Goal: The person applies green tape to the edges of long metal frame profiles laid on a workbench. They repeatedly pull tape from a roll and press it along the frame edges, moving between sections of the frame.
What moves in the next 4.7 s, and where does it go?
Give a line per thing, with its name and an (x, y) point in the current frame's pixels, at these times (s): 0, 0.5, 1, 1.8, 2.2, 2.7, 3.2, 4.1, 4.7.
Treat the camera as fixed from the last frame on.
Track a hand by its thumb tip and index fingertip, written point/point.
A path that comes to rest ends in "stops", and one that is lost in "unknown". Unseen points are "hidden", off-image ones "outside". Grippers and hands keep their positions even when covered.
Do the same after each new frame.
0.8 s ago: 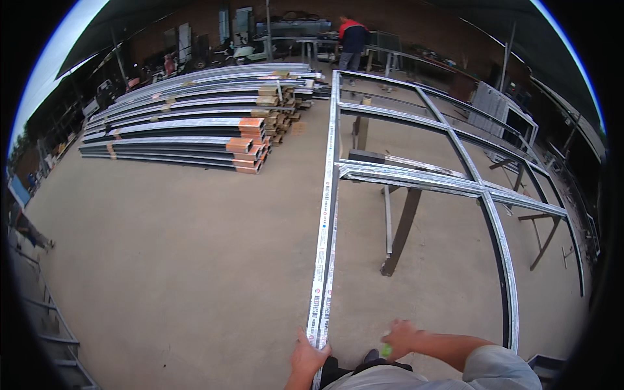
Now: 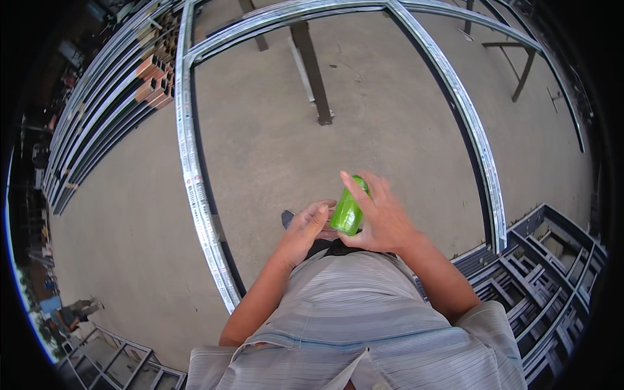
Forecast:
green roll of stretch tape: (349, 206) (423, 209) (450, 219) (510, 255) (519, 226) (518, 200) (518, 189) (500, 156) (475, 169)
left hand: (324, 209)/(332, 205) (414, 212)/(412, 204) (446, 214)/(447, 209) (501, 208)/(495, 209) (478, 187)/(473, 189) (472, 190)/(467, 192) (474, 190)/(468, 194) (441, 174)/(437, 178) (440, 177)/(440, 179)
right hand: (346, 232)/(345, 174) (407, 233)/(444, 183) (432, 234)/(463, 197) (496, 264)/(522, 238) (511, 240)/(525, 209) (516, 214)/(518, 184) (518, 198)/(517, 171) (503, 170)/(494, 138) (481, 176)/(463, 151)

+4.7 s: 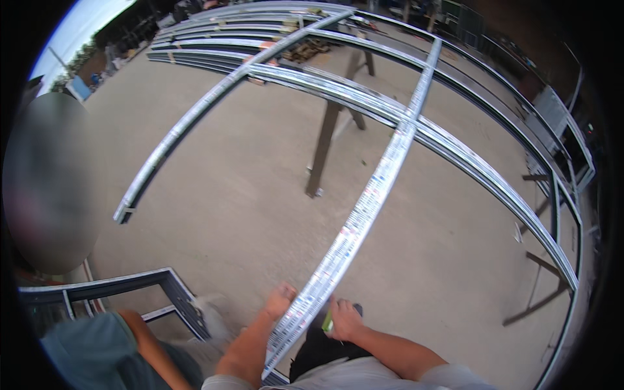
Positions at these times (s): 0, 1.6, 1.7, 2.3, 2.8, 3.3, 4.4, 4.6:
green roll of stretch tape: (329, 321) hidden hidden hidden (282, 293) (285, 295) (333, 322) (322, 317)
left hand: (293, 290)/(293, 293) (311, 295)/(322, 298) (313, 293)/(324, 297) (312, 300)/(315, 297) (287, 281)/(287, 287) (284, 281)/(290, 291) (291, 285)/(296, 289) (294, 286)/(297, 290)
right hand: (328, 332)/(335, 297) (334, 314)/(334, 306) (343, 308)/(345, 299) (287, 308)/(296, 303) (289, 306)/(303, 305) (294, 308)/(295, 284) (327, 333)/(342, 301) (316, 328)/(332, 296)

